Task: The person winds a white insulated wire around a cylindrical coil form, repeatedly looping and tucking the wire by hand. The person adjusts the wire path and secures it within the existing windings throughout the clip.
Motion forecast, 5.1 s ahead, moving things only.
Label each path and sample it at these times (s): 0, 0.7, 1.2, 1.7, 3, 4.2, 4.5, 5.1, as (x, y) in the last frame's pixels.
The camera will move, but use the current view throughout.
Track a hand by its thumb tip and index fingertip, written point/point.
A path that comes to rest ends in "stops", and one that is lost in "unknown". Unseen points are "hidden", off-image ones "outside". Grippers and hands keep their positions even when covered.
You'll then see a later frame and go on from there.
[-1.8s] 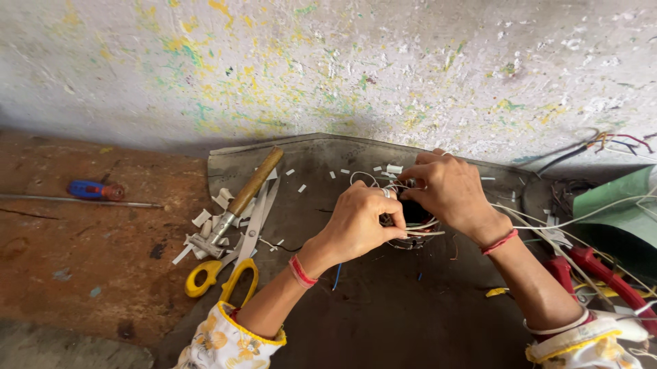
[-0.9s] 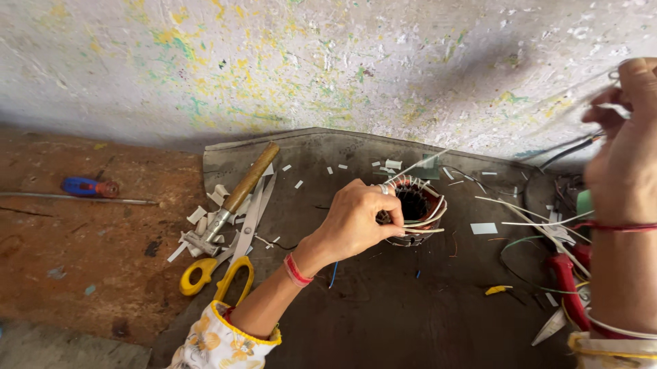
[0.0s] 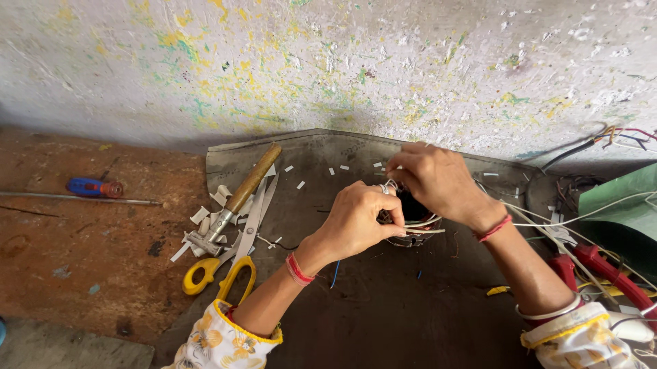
white insulated wire: (393, 184) (440, 171) (448, 176) (456, 188) (416, 211) (414, 206) stops
right hand: (396, 173)/(395, 170) (446, 148)/(445, 143) (453, 149)/(451, 143) (432, 237)/(428, 213) (427, 208)/(420, 200) (418, 197)/(423, 191) stops

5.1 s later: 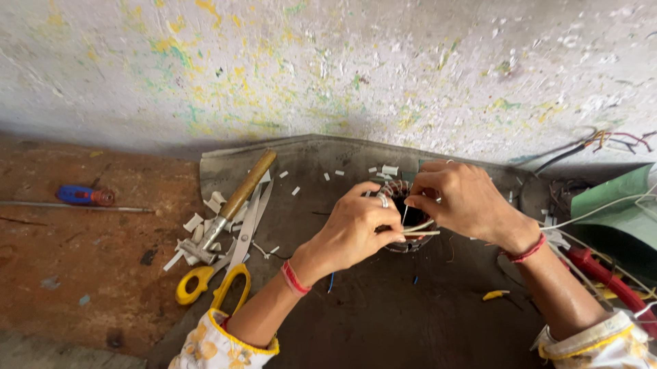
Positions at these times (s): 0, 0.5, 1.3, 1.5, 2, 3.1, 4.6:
white insulated wire: (406, 212) (407, 211) (404, 214) (405, 215) (405, 216) (469, 199) (464, 192)
right hand: (411, 203)/(419, 197) (416, 200)/(426, 195) (416, 205)/(420, 201) (420, 205)/(419, 202) (418, 208)/(415, 205) (497, 140)/(474, 124) (444, 245)/(429, 232)

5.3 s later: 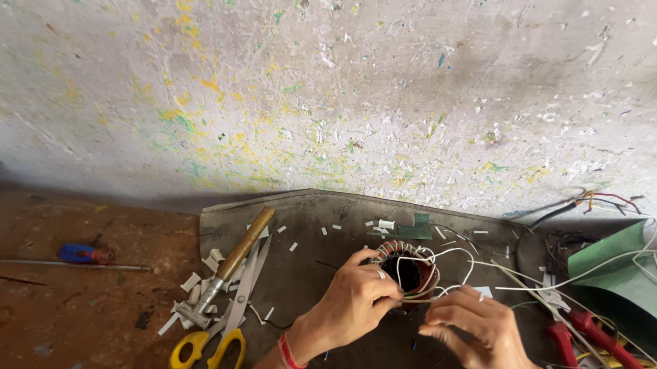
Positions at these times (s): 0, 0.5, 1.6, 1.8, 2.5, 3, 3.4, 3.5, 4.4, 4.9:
right hand: (424, 331)/(432, 319) (426, 337)/(429, 327) (438, 327)/(431, 317) (444, 332)/(425, 316) (424, 325)/(423, 315) (423, 324)/(424, 313) (423, 319)/(433, 319) (422, 317)/(431, 317) (425, 341)/(419, 326) (418, 342)/(417, 331)

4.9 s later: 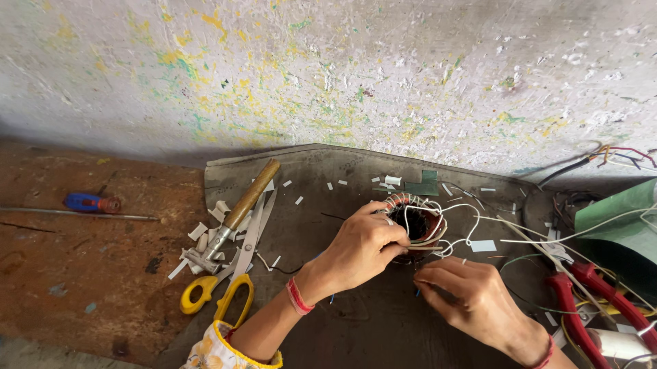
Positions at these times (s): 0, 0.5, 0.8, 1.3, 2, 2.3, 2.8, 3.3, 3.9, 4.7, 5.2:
white insulated wire: (471, 206) (472, 207) (471, 206) (471, 206) (472, 206) (472, 206) (472, 206) (471, 206) (456, 212) (403, 211) (404, 213)
right hand: (421, 289)/(421, 279) (424, 285)/(425, 278) (428, 283)/(421, 272) (423, 279)/(422, 274) (428, 271)/(420, 260) (422, 274)/(417, 261) (420, 270)/(419, 263) (428, 273)/(420, 264) (443, 236)/(436, 223) (414, 220)/(404, 214) (418, 216)/(409, 208)

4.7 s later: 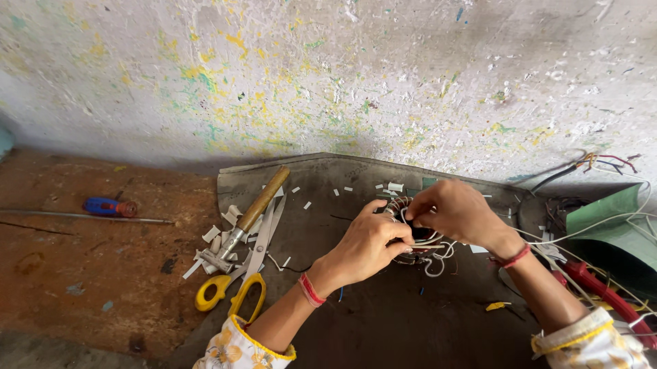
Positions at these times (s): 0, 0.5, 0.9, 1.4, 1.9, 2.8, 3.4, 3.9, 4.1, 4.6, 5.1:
right hand: (419, 221)/(410, 215) (423, 217)/(414, 209) (421, 215)/(414, 208) (420, 221)/(411, 214) (425, 216)/(415, 207) (426, 226)/(420, 222) (432, 226)/(422, 219) (434, 240)/(424, 234) (437, 234)/(418, 224) (433, 233)/(418, 232) (431, 237)/(415, 230)

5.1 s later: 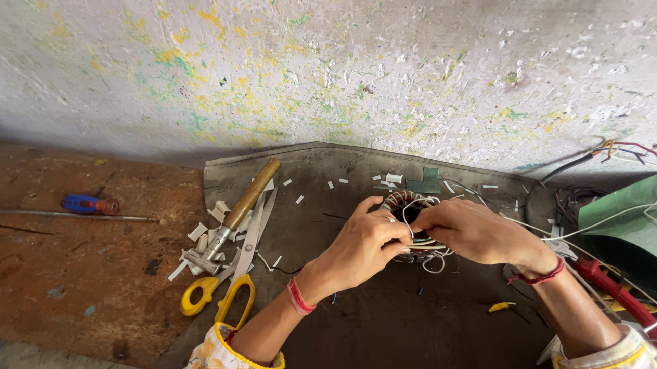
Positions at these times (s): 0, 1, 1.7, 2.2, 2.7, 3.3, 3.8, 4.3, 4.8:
white insulated wire: (412, 204) (430, 247) (466, 213) (454, 226) (462, 214) (461, 204) (461, 206) (453, 196) (435, 199)
right hand: (428, 233)/(412, 226) (413, 220)/(412, 201) (508, 165)/(507, 151) (457, 231)/(462, 216) (475, 221)/(470, 224) (449, 221)/(439, 199) (449, 212)/(456, 211) (458, 190)/(468, 189) (434, 201)/(434, 197)

